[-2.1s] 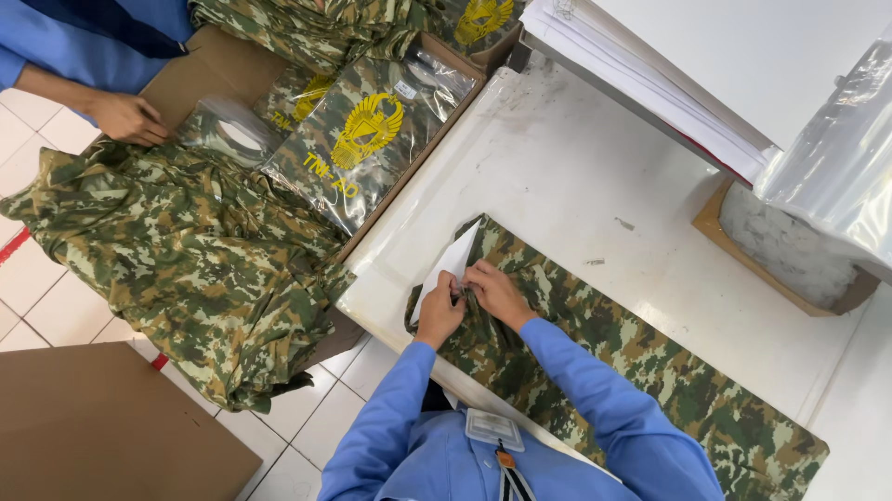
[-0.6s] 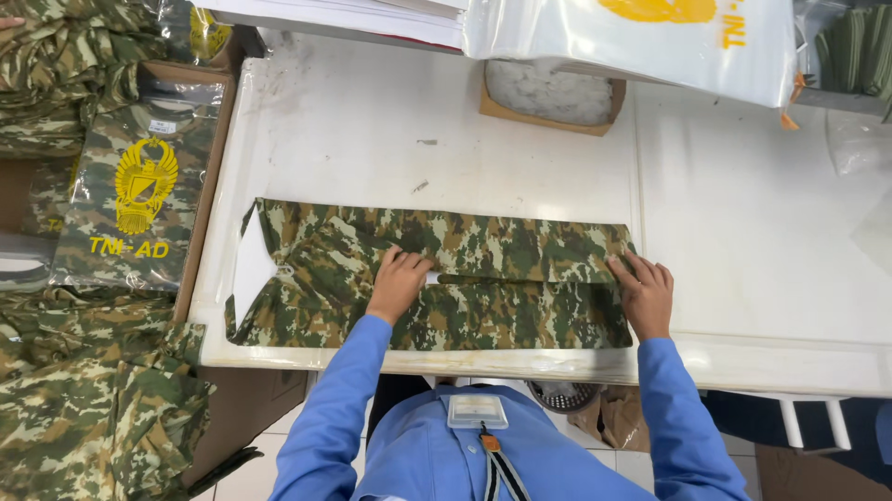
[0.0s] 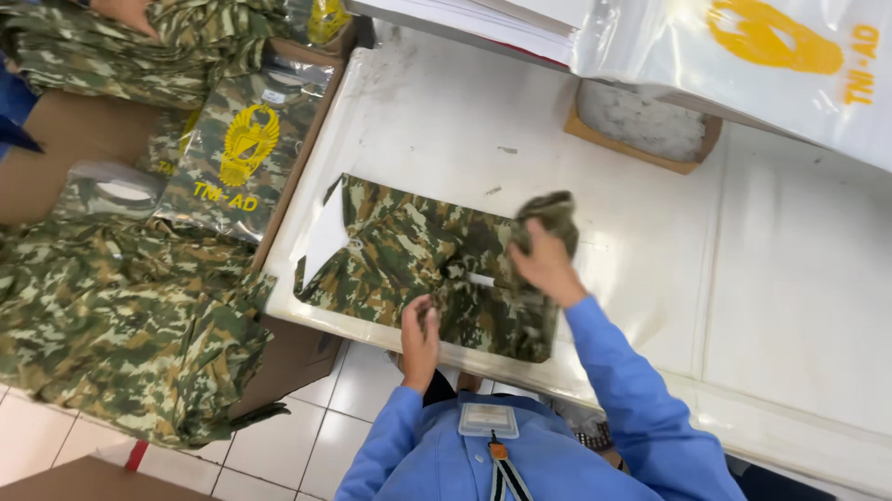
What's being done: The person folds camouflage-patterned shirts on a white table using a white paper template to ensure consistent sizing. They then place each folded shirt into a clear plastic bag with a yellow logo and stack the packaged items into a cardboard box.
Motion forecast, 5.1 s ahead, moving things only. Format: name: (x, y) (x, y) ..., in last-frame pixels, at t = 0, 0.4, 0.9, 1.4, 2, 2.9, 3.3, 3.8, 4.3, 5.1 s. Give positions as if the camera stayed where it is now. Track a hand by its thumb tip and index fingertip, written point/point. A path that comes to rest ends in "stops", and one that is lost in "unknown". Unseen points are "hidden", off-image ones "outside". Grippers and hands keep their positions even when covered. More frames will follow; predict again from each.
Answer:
camouflage shirt: (435, 271) (390, 266) (406, 300) (407, 293) (474, 196) (484, 240) (485, 238) (482, 236) stops
white paper template: (326, 237) (351, 221) (377, 204) (379, 196) (483, 276) hidden hidden hidden hidden hidden
clear plastic bag with yellow logo: (753, 56) (753, 56) (753, 56) (753, 56) (753, 56) (798, 18) (795, 19) outside (409, 183) (416, 212)
left hand: (432, 320)/(429, 306) (368, 316)/(347, 317) (334, 249)/(327, 248) (336, 225)/(325, 230) (413, 281)/(433, 270) (444, 336)/(449, 329) (443, 338)/(448, 329) (444, 332)/(446, 326) (447, 271)/(450, 263) (470, 294)/(461, 285)
right hand: (502, 261)/(520, 244) (456, 214)/(459, 202) (430, 228)/(449, 216) (432, 201)/(443, 198) (546, 281)/(539, 264) (676, 101)/(660, 90) (749, 24)/(767, 28) (802, 5)/outside (488, 274)/(464, 262) (458, 289)/(458, 289)

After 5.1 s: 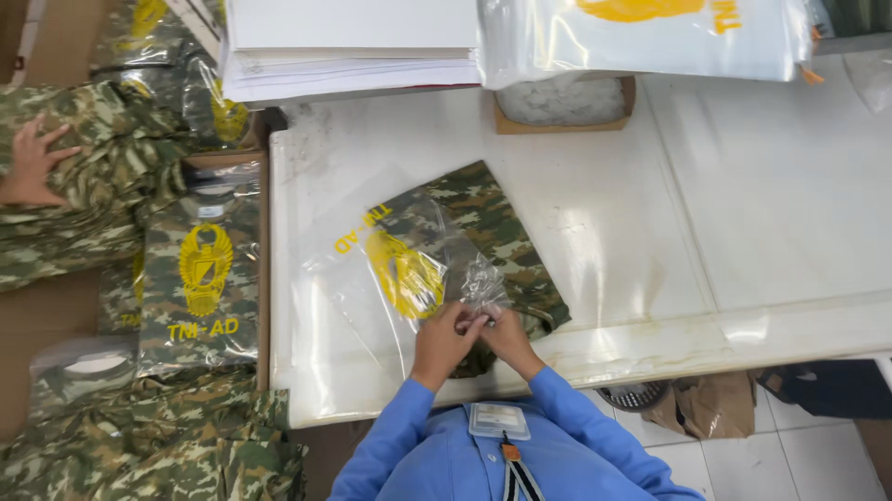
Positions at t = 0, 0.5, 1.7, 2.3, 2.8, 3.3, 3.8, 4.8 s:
camouflage shirt: (477, 257) (477, 257) (477, 257) (477, 257) (477, 257) (477, 257) (463, 277) (452, 281)
clear plastic bag with yellow logo: (404, 276) (391, 287) (326, 178) (331, 160) (427, 149) (443, 159) (439, 163) (408, 169)
left hand: (486, 328)/(473, 322) (365, 325)/(369, 321) (309, 267)/(275, 241) (314, 239)/(287, 215) (388, 206)/(368, 194) (391, 213)/(389, 220) (386, 211)/(383, 218) (367, 253)/(342, 236)
right hand: (471, 327)/(471, 327) (444, 344)/(450, 352) (361, 96)/(360, 33) (402, 139)/(399, 140) (498, 160)/(498, 160) (519, 201)/(520, 200) (415, 267)/(391, 269) (465, 231)/(498, 202)

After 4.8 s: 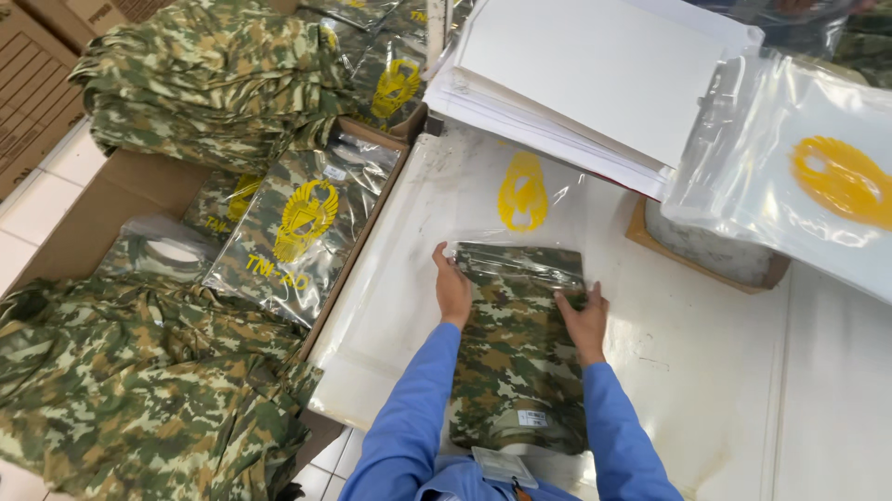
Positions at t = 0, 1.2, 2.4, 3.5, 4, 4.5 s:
camouflage shirt: (519, 345) (508, 349) (485, 337) (339, 288) (316, 224) (380, 232)
clear plastic bag with yellow logo: (521, 216) (514, 350) (507, 367) (333, 289) (315, 221) (381, 230)
left hand: (456, 280)/(443, 253) (395, 449)/(391, 458) (510, 360)/(509, 332) (324, 459)/(345, 436) (295, 293)/(255, 295) unknown
right hand: (554, 306)/(596, 293) (550, 491)/(558, 497) (609, 404)/(614, 415) (410, 300)/(419, 284) (382, 301)/(404, 274) outside

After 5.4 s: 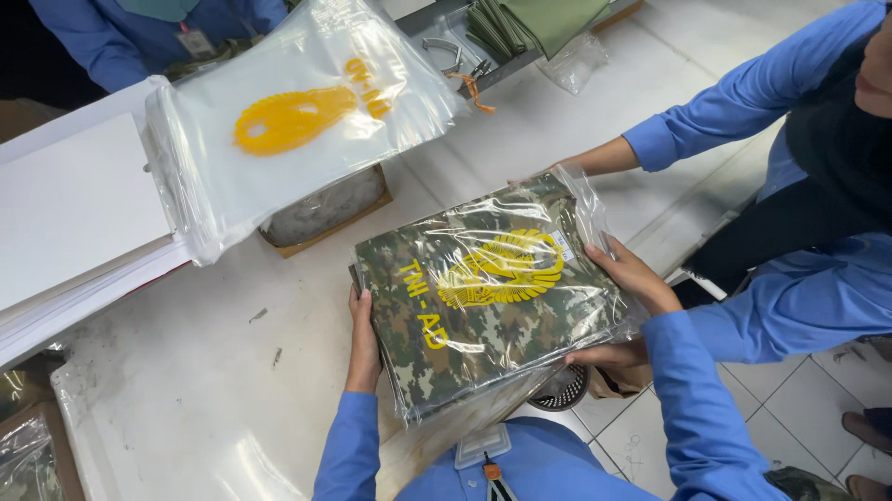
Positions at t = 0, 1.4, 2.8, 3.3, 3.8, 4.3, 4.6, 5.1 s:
stack of bagged camouflage shirts: (485, 285) (522, 321) (329, 423) (209, 482) outside outside outside outside
left hand: (366, 289)/(352, 283) (471, 191)/(450, 224) outside outside outside outside outside outside
right hand: (579, 251)/(596, 242) (572, 330)/(551, 325) (359, 379)/(341, 394) outside/(186, 494) outside outside outside outside

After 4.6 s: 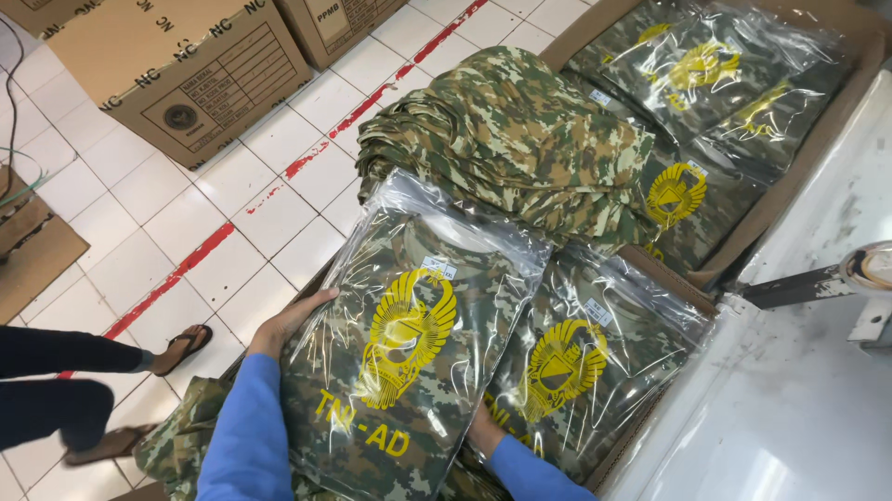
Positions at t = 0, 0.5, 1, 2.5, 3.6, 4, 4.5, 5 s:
stack of bagged camouflage shirts: (401, 348) (435, 325) (441, 330) (432, 298) (440, 296) stops
left hand: (339, 298)/(323, 301) (385, 264)/(371, 275) (280, 396)/(260, 382) (345, 335)/(322, 333) (352, 325)/(338, 307) (333, 370)/(317, 362) outside outside
right hand: (462, 380)/(444, 386) (487, 358)/(464, 358) (500, 364)/(520, 365) (432, 262)/(447, 237) (451, 250)/(460, 232) (517, 376)/(516, 342) outside outside

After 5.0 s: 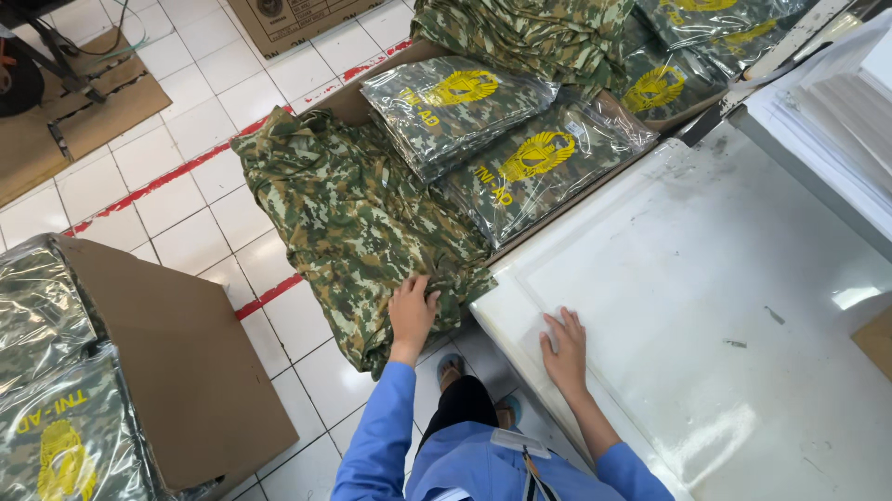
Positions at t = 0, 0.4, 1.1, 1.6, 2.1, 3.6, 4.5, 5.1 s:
camouflage shirt: (365, 237) (369, 242) (373, 269) (353, 287) (224, 382) outside (645, 429) (651, 415)
left hand: (439, 298)/(432, 286) (420, 323)/(416, 319) (279, 324)/(299, 315) (194, 315)/(220, 298) (257, 395)/(239, 422) (883, 305)/outside (503, 311)/(499, 284) (649, 274)/(654, 249)
right hand: (542, 341)/(545, 322) (428, 275)/(441, 283) (325, 315)/(328, 299) (391, 273)/(390, 263) (359, 350)/(353, 298) outside outside (877, 500)/outside

